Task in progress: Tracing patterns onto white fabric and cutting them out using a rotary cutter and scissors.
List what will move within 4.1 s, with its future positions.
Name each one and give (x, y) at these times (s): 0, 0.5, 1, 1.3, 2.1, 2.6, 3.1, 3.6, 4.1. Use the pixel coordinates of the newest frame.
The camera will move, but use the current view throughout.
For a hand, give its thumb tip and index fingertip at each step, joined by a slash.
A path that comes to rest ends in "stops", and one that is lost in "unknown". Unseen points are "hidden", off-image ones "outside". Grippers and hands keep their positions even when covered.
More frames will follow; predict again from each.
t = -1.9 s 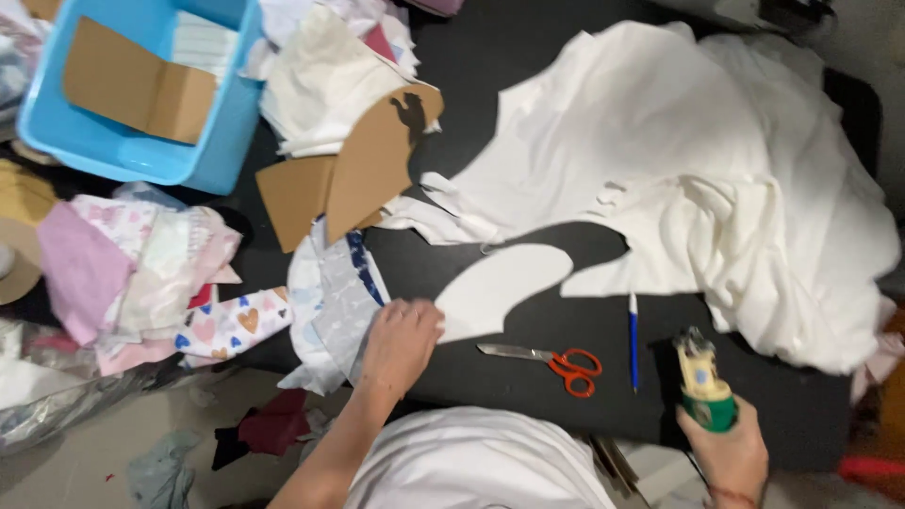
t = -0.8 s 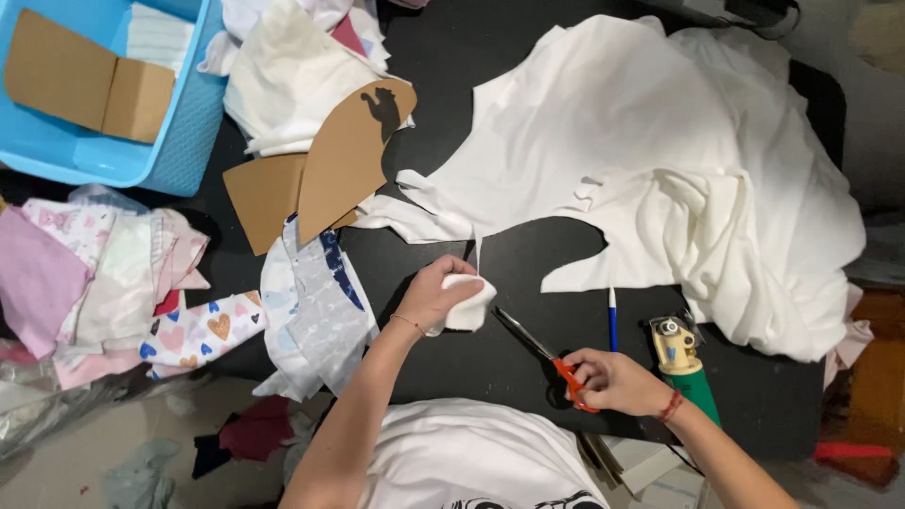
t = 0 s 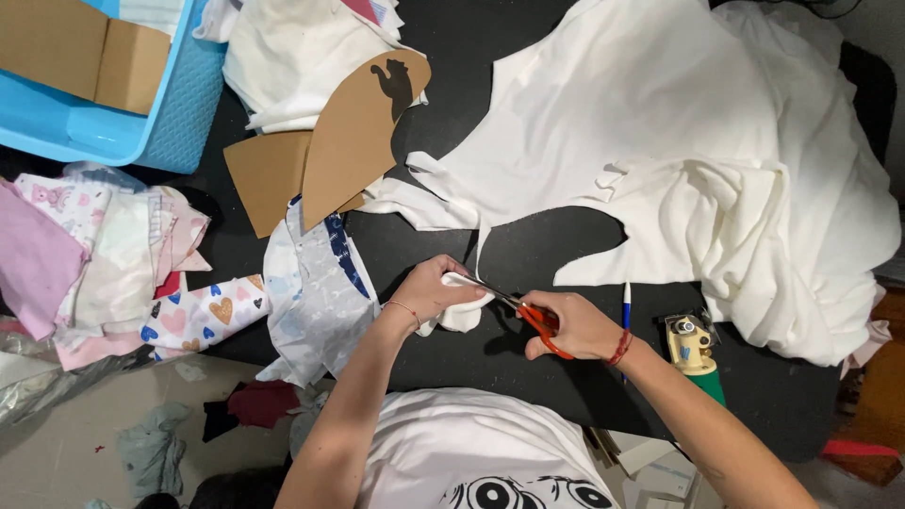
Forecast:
orange-handled scissors: (520, 307) (522, 308) (528, 286) (538, 296) stops
curved white fabric cutout: (461, 303) (460, 302) (489, 349) (485, 365) (455, 335) (472, 322) (477, 319) (496, 313) (509, 301)
grey and navy patterned fabric cutouts: (328, 287) (328, 287) (328, 287) (328, 287) (333, 290) (503, 395) (537, 379) (454, 327) (461, 332)
left hand: (482, 294)/(464, 280) (482, 294)/(468, 276) (495, 329)/(496, 318) (459, 351)/(458, 329) (341, 334)/(321, 336) (474, 397)/(490, 365) (460, 358)/(427, 345) (360, 290)/(425, 298) (395, 346)/(384, 333)
right hand: (518, 358)/(521, 318) (518, 355)/(522, 315) (552, 323)/(540, 287) (507, 344)/(504, 320) (501, 318)/(500, 292) (499, 419)/(501, 380) (562, 395)/(558, 386) (513, 363)/(488, 360) (536, 338)/(521, 339)

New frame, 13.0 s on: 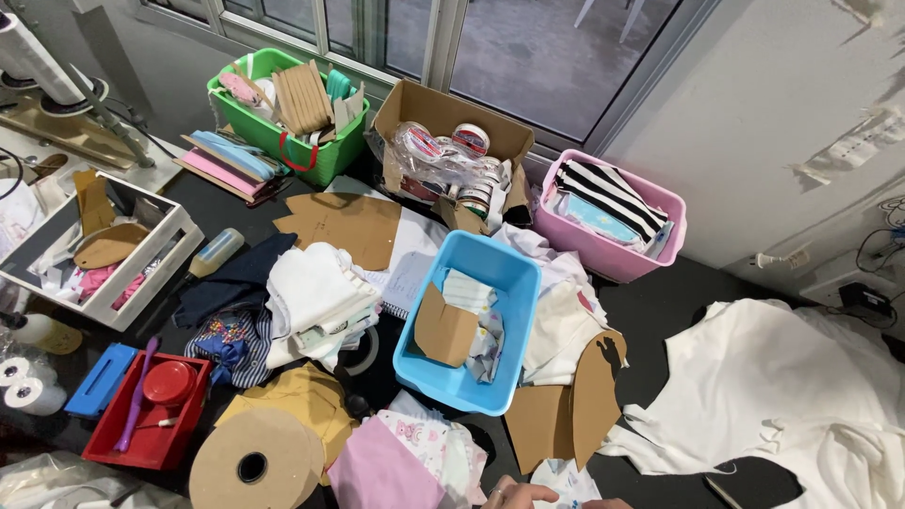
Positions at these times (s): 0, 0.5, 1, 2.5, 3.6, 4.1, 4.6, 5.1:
large white fabric: (785, 403) (785, 403) (785, 403) (785, 403) (775, 445) (771, 440) (765, 434) (760, 453)

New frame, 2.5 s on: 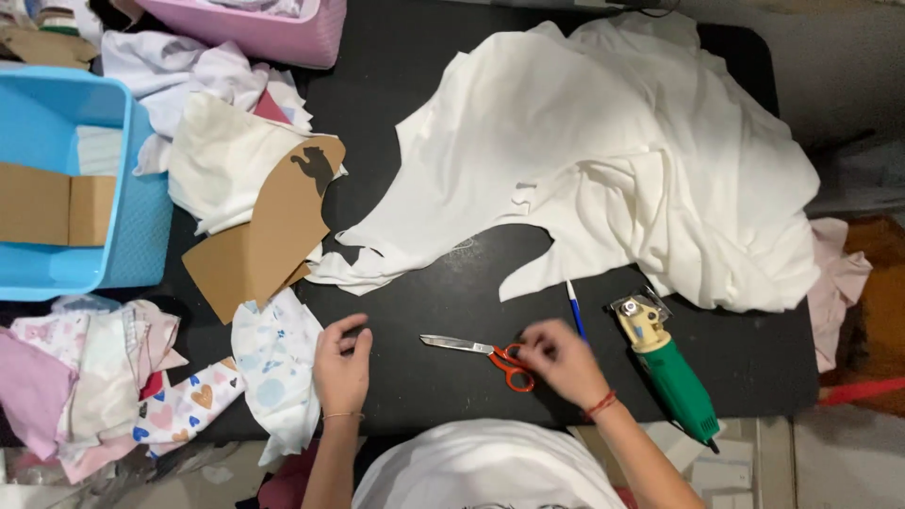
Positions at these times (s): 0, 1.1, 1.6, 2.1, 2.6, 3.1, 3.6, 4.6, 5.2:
large white fabric: (594, 163) (579, 194) (557, 191) (527, 188) (535, 209) (593, 94) (572, 196) (548, 192) (543, 161)
right hand: (523, 354)/(526, 343) (751, 196)/(742, 175) unknown

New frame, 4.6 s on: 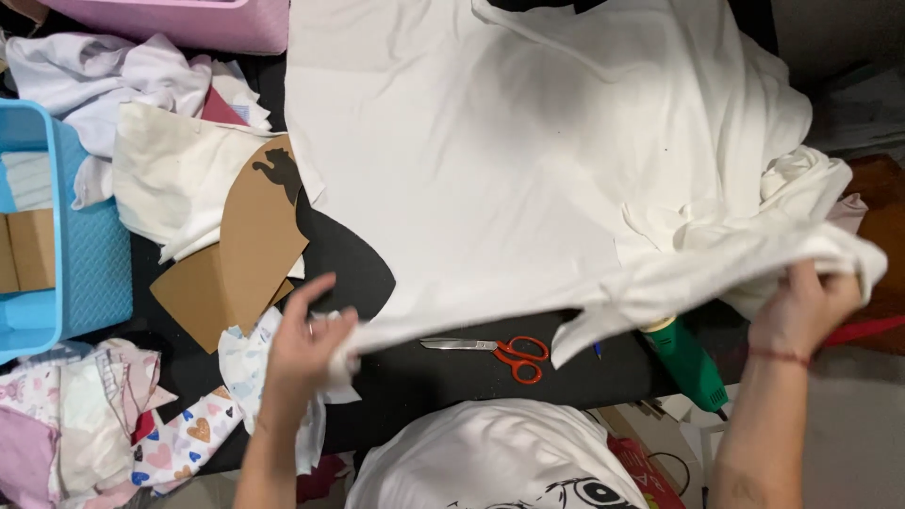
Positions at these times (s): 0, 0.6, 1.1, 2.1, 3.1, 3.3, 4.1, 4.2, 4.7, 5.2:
blue pen: (598, 351) (598, 351) (598, 351) (598, 351) (572, 341) (575, 320) (589, 252) (587, 241) (581, 231) (582, 224)
large white fabric: (552, 177) (539, 131) (544, 139) stops
curved cardboard template with cat mark: (262, 229) (262, 229) (262, 229) (262, 229) (256, 227) (131, 253) (496, 232) stops
left hand: (352, 317)/(335, 281) (354, 208)/(359, 205) (364, 211)/(374, 194) (528, 259)/(530, 217) (247, 294)/(186, 289) (106, 348)/(112, 339) (429, 251)/(425, 253) (432, 255)/(424, 252) (433, 268)/(421, 254) (452, 272)/(456, 262)
right hand: (790, 253)/(806, 251) (741, 157)/(746, 159) (686, 174)/(687, 174) (550, 230)/(550, 210) (570, 355)/(574, 349) (551, 317)/(568, 343) (571, 224)/(576, 229) (561, 230)/(575, 220) (559, 231)/(574, 212) (557, 222)/(573, 201)

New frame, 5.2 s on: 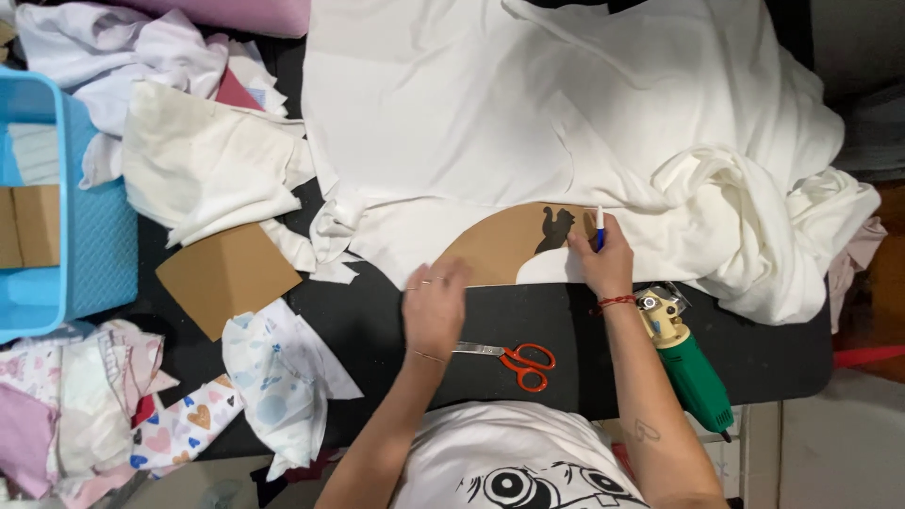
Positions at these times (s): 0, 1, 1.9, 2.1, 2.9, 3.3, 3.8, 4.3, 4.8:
blue pen: (600, 236) (597, 233) (534, 237) (558, 229) (487, 234) (557, 210) (600, 211) (625, 248) (550, 293)
left hand: (462, 276)/(467, 267) (478, 289)/(490, 270) (479, 293)/(491, 275) (479, 294)/(490, 274) (477, 298)/(492, 273) (482, 287)/(490, 275) (524, 251)/(551, 244) (535, 242)/(569, 232) (545, 237)/(571, 228)
right hand: (572, 230)/(591, 210) (571, 231)/(589, 211) (553, 244)/(528, 210) (543, 222)/(536, 213) (469, 241)/(468, 237) (543, 208)/(544, 207) (594, 205)/(594, 206) (614, 242)/(619, 241) (547, 288)/(541, 274)

